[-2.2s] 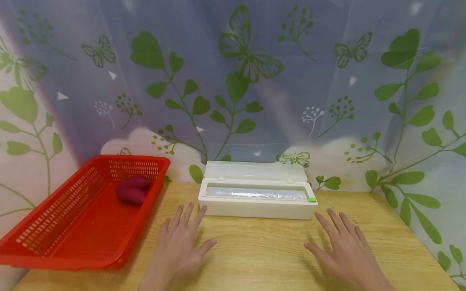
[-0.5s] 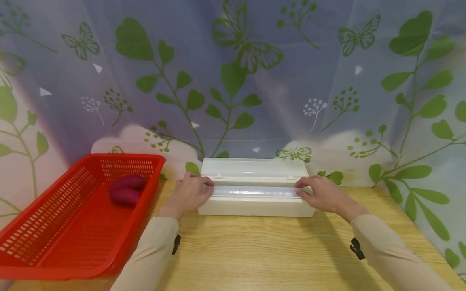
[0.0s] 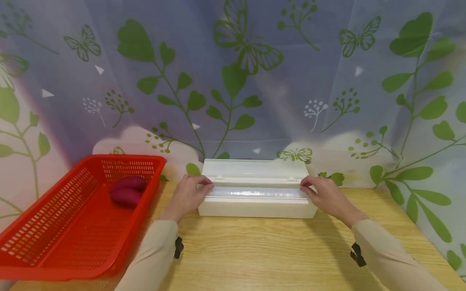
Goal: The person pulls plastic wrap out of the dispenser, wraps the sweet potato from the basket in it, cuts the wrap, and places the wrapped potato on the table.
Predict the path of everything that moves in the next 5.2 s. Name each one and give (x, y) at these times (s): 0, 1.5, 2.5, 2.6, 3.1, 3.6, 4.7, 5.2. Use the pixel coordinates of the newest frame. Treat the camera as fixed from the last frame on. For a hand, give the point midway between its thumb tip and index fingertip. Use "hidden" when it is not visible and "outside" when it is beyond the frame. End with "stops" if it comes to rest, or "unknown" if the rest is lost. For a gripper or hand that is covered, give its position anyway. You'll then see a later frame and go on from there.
clear plastic wrap sheet: (256, 190) (257, 178) (257, 175) (257, 175) (257, 171) (256, 167) (257, 162) (257, 159)
left hand: (214, 184) (209, 167) (208, 159) (208, 158) (207, 152) (206, 148) (204, 138) (203, 134)
right hand: (297, 187) (302, 167) (305, 159) (306, 157) (308, 152) (309, 146) (315, 137) (316, 134)

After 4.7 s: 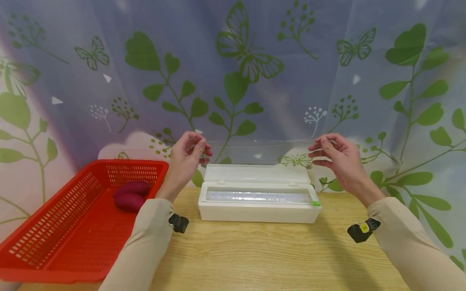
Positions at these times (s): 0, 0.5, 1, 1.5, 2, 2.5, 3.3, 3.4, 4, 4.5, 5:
clear plastic wrap sheet: (258, 166) (258, 163) (259, 163) (259, 171) (261, 193) (261, 213) (259, 243) stops
left hand: (207, 142) (206, 139) (206, 138) (202, 153) (199, 183) (204, 215) (210, 263) (210, 265) (211, 269) (210, 268) (208, 258)
right hand: (314, 142) (316, 139) (319, 137) (325, 153) (328, 182) (323, 212) (314, 261) (313, 265) (304, 271) (302, 261) (307, 258)

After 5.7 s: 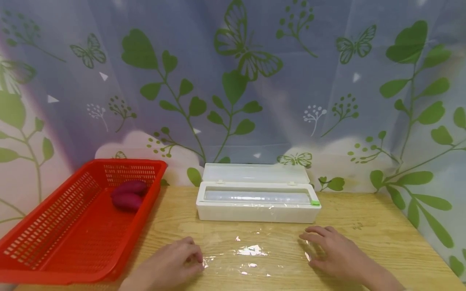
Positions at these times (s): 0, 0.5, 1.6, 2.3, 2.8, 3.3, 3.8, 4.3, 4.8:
purple sweet potato: (127, 200) (127, 200) (127, 200) (127, 200) (127, 200) (127, 200) (130, 201) (130, 200) (128, 187)
left hand: (205, 261) (207, 248) (178, 187) (151, 178) (147, 188) (143, 200) (138, 202) (140, 199) (135, 187)

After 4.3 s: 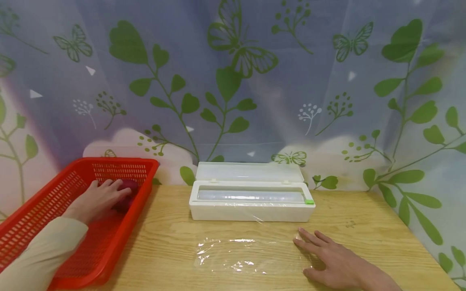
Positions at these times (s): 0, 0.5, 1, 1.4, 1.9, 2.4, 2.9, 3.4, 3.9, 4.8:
purple sweet potato: (119, 200) (117, 187) (119, 177) (133, 178) (155, 184) (173, 191) (195, 203) (213, 213) (236, 230) (250, 240)
left hand: (131, 199) (125, 187) (127, 176) (140, 176) (160, 182) (178, 190) (197, 203) (215, 210) (236, 225) (251, 233)

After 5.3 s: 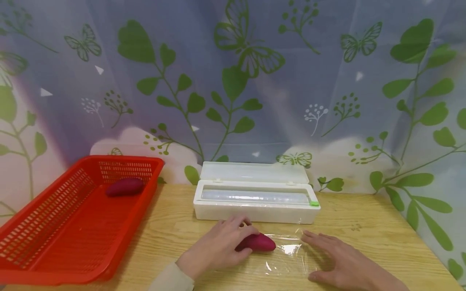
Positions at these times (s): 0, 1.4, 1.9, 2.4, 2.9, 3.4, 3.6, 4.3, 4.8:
purple sweet potato: (254, 242) (251, 240) (251, 240) (251, 240) (251, 236) (249, 225) (249, 223) (249, 226) (250, 230)
clear plastic wrap sheet: (261, 253) (255, 252) (256, 250) (255, 244) (256, 235) (255, 224) (254, 221) (256, 224) (255, 226)
left hand: (254, 236) (206, 261) (206, 255) (206, 248) (208, 234) (207, 217) (207, 210) (214, 211) (210, 223)
right hand: (301, 248) (307, 273) (304, 271) (305, 265) (306, 242) (303, 225) (301, 219) (301, 222) (302, 226)

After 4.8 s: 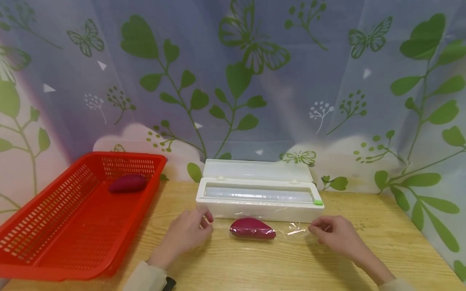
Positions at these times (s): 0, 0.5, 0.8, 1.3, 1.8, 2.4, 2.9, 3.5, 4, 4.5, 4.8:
clear plastic wrap sheet: (261, 226) (280, 232) stops
left hand: (212, 221) (213, 208) (240, 195) (281, 193) (301, 199) (310, 201) stops
right hand: (305, 225) (318, 205) (311, 197) stops

